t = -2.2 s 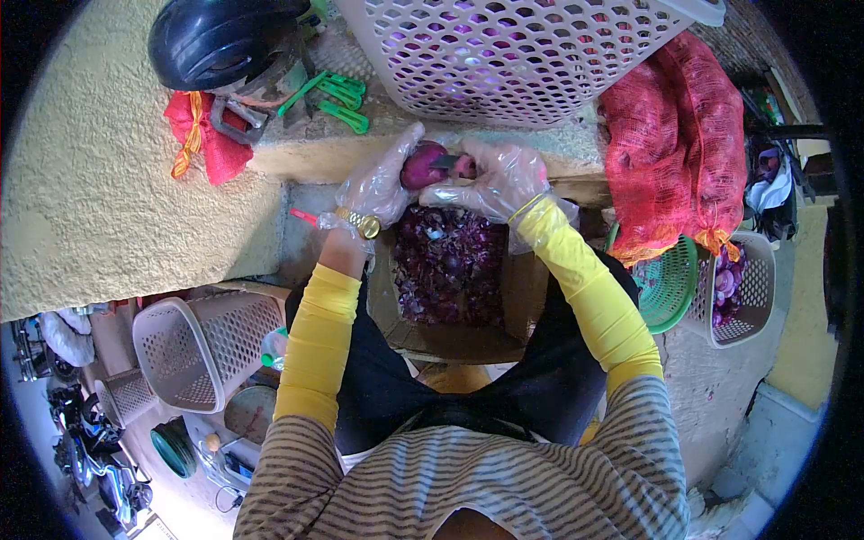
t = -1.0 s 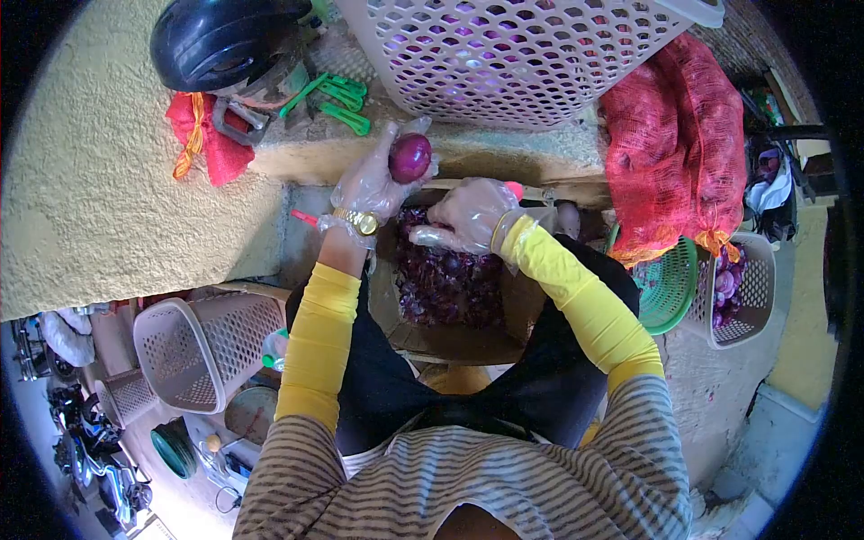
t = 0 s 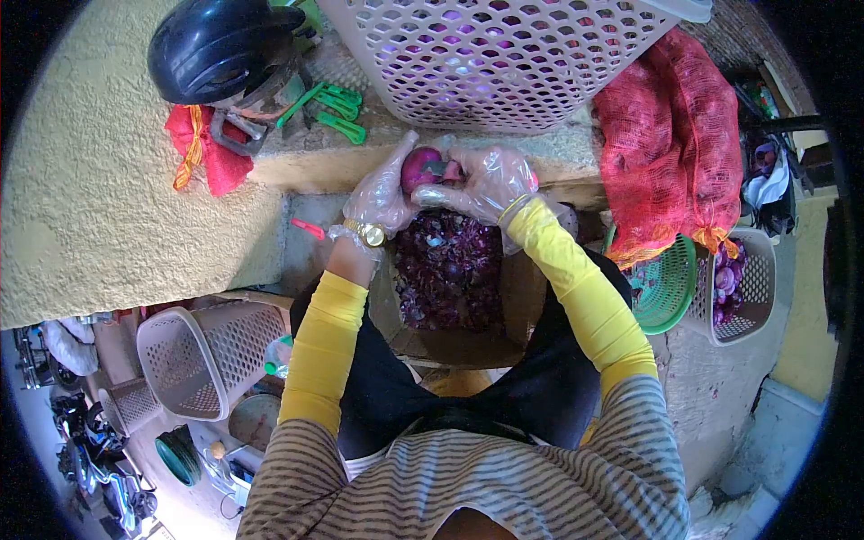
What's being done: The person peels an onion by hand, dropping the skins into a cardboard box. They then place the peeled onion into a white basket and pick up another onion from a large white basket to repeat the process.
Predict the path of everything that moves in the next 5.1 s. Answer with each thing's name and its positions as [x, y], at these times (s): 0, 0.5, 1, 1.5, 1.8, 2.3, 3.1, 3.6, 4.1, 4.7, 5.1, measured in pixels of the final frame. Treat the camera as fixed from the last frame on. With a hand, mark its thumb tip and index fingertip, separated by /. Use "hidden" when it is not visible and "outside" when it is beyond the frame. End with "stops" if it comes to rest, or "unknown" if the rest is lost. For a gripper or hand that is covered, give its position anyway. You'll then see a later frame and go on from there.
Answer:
red onion: [421, 170] [404, 161] [399, 162] [412, 169] [412, 169] [411, 167] [401, 171] [407, 173] [408, 177] [400, 170] [400, 171]
pink-handled knife: [456, 170] [445, 205] [438, 205] [452, 167] [451, 167] [447, 179] [452, 166] [444, 172] [444, 181] [436, 220] [441, 193]
left hand: [405, 143]/[426, 146] [384, 130]/[410, 135] [383, 132]/[402, 131] [402, 139]/[425, 142] [400, 139]/[426, 144] [391, 136]/[417, 140] [383, 135]/[413, 137] [392, 143]/[424, 144] [392, 144]/[417, 148] [393, 152]/[409, 140] [390, 150]/[408, 143]
right hand: [420, 199]/[440, 160] [415, 226]/[447, 205] [415, 247]/[444, 212] [419, 205]/[456, 173] [415, 203]/[455, 173] [412, 198]/[445, 184] [414, 200]/[454, 174] [408, 204]/[441, 173] [413, 196]/[449, 191] [409, 250]/[441, 230] [414, 237]/[439, 202]

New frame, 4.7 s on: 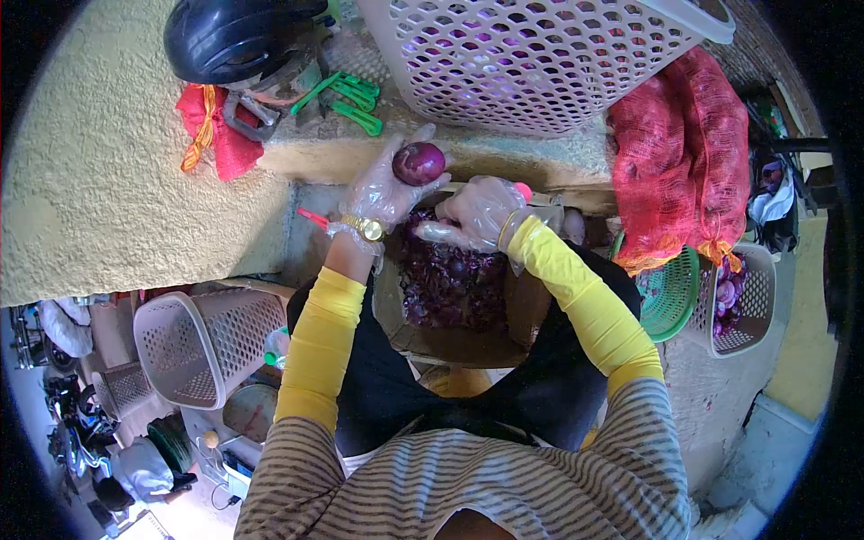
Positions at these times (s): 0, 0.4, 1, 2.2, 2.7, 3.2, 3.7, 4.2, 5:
red onion: [419, 163] [418, 165] [435, 171] [444, 171] [444, 170] [432, 167] [447, 172] stops
pink-handled knife: [452, 216] [461, 189] [479, 166] [480, 168] [475, 181] [463, 223] [481, 170] stops
left hand: [414, 145]/[429, 134] [410, 143]/[426, 138] [436, 172]/[425, 147] [441, 162]/[437, 139] [433, 184]/[431, 125] [427, 141]/[434, 143] [420, 122]/[461, 153] [414, 125]/[454, 154] [418, 125]/[454, 152]
right hand: [424, 244]/[456, 227] [432, 232]/[457, 198] [445, 204]/[481, 171] [446, 202]/[481, 171] [444, 197]/[478, 188] [437, 254]/[464, 225] [449, 208]/[483, 176] [445, 205]/[483, 183] [452, 199]/[469, 164]

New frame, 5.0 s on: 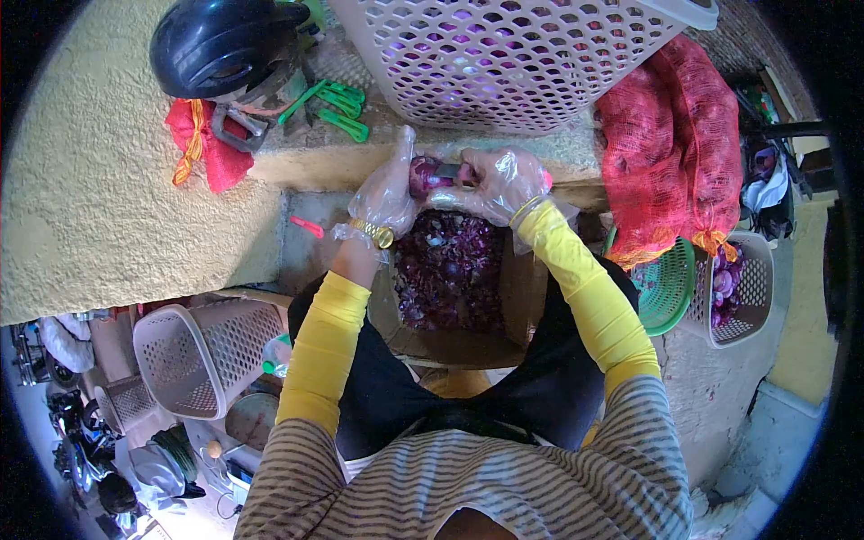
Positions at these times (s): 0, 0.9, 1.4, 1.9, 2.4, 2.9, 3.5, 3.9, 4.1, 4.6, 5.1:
red onion: [428, 177] [425, 169] [425, 166] [429, 157] stops
pink-handled knife: [468, 173] [475, 164] [470, 163] [466, 166] [475, 154] [470, 160] [467, 177] [475, 157] [473, 159] stops
left hand: [402, 130]/[439, 155] [403, 133]/[437, 139] [414, 136]/[439, 140] [398, 124]/[434, 121] [439, 147]/[427, 118] [425, 162]/[412, 128] [405, 123]/[419, 121] [406, 118]/[448, 135] [404, 118]/[446, 135] [398, 120]/[440, 132] [394, 117]/[437, 135]
right hand: [437, 202]/[454, 167] [438, 189]/[474, 170] [436, 187]/[471, 170] [437, 178]/[474, 176] [434, 180]/[478, 163] [437, 172]/[473, 167] [434, 204]/[467, 180] [438, 188]/[481, 162] [436, 188]/[476, 164] [432, 184]/[471, 176] [433, 196]/[470, 171]

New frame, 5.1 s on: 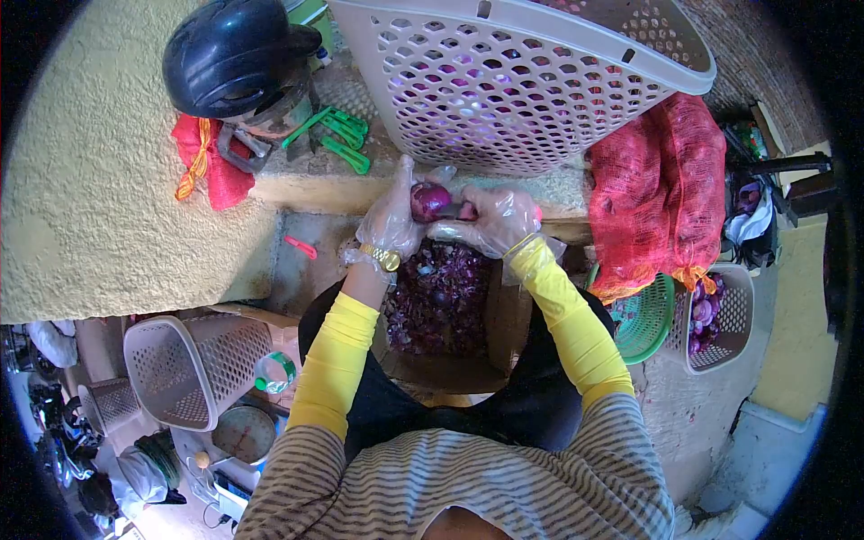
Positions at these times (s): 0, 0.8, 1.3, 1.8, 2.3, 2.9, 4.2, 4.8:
red onion: [431, 201] [433, 205] [420, 191] [437, 206] [437, 208] [427, 202] [431, 204] [419, 187]
pink-handled knife: [468, 211] [465, 215] [463, 216] [473, 204] [473, 207] [459, 230] [468, 207] [454, 234]
left hand: [399, 158]/[438, 178] [402, 164]/[440, 177] [397, 159]/[420, 159] [415, 171]/[449, 178] [433, 188]/[447, 184] [403, 169]/[433, 170] [418, 169]/[440, 182] [395, 155]/[419, 158]
right hand: [432, 239]/[467, 215] [433, 229]/[463, 214] [432, 241]/[463, 220] [440, 236]/[453, 188] [439, 233]/[451, 187] [431, 249]/[465, 236] [434, 232]/[469, 214] [427, 255]/[459, 237]

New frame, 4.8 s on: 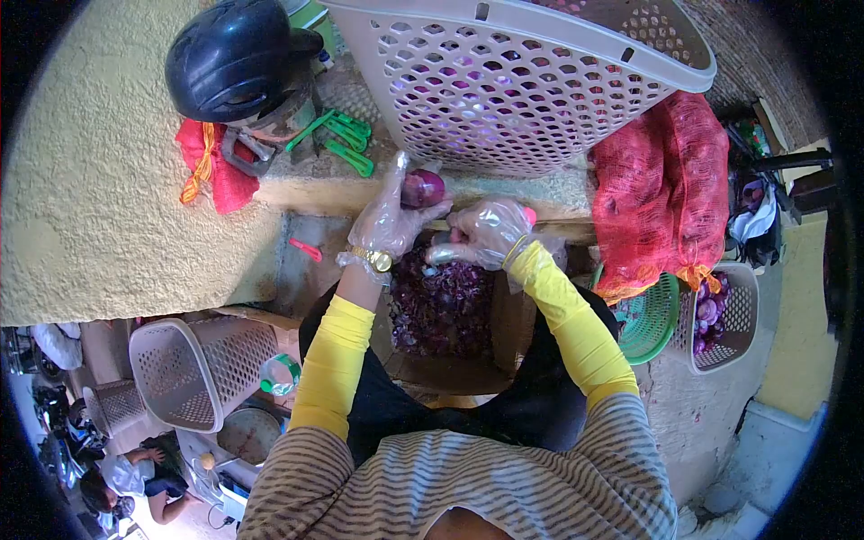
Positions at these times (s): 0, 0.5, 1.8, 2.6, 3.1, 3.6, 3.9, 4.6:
red onion: [423, 189] [429, 196] [438, 200] [437, 201] [439, 202] [436, 197] [441, 203] [440, 207]
pink-handled knife: [458, 235] [473, 205] [471, 208] [480, 198] [478, 201] [482, 193] [480, 196] [478, 204]
left hand: [398, 157]/[422, 160] [403, 162]/[431, 169] [417, 169]/[450, 182] [411, 169]/[449, 183] [415, 168]/[455, 184] [409, 168]/[450, 178] [414, 170]/[451, 181] [418, 172]/[456, 192]
right hand: [430, 256]/[463, 239] [436, 233]/[473, 211] [438, 222]/[471, 216] [445, 229]/[482, 205] [443, 225]/[480, 208] [444, 220]/[483, 204] [444, 221]/[484, 203] [443, 224]/[481, 213]

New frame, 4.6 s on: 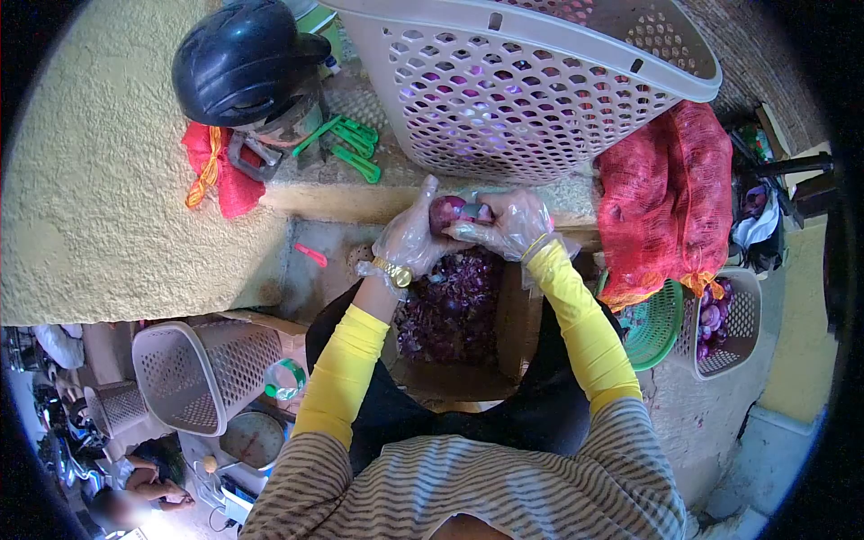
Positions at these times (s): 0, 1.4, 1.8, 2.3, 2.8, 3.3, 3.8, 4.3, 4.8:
red onion: [448, 215] [448, 209] [440, 208] [429, 198] [450, 208] [452, 208] [433, 198] [449, 198] [442, 196]
pink-handled knife: [486, 212] [490, 201] [476, 220] [469, 235] [488, 202] [487, 212] [467, 242] [480, 200] [473, 210]
left hand: [427, 179]/[464, 200] [428, 182]/[455, 190] [420, 181]/[446, 186] [398, 170]/[430, 174] [428, 179]/[459, 184] [440, 185]/[460, 186] [407, 168]/[441, 168] [423, 171]/[454, 181] [441, 197]/[433, 174]
right hand: [452, 232]/[488, 222] [454, 227]/[489, 204] [446, 232]/[478, 226] [439, 266]/[470, 239] [450, 232]/[486, 208] [455, 222]/[486, 218] [440, 265]/[466, 242] [445, 222]/[478, 204] [443, 216]/[473, 213]

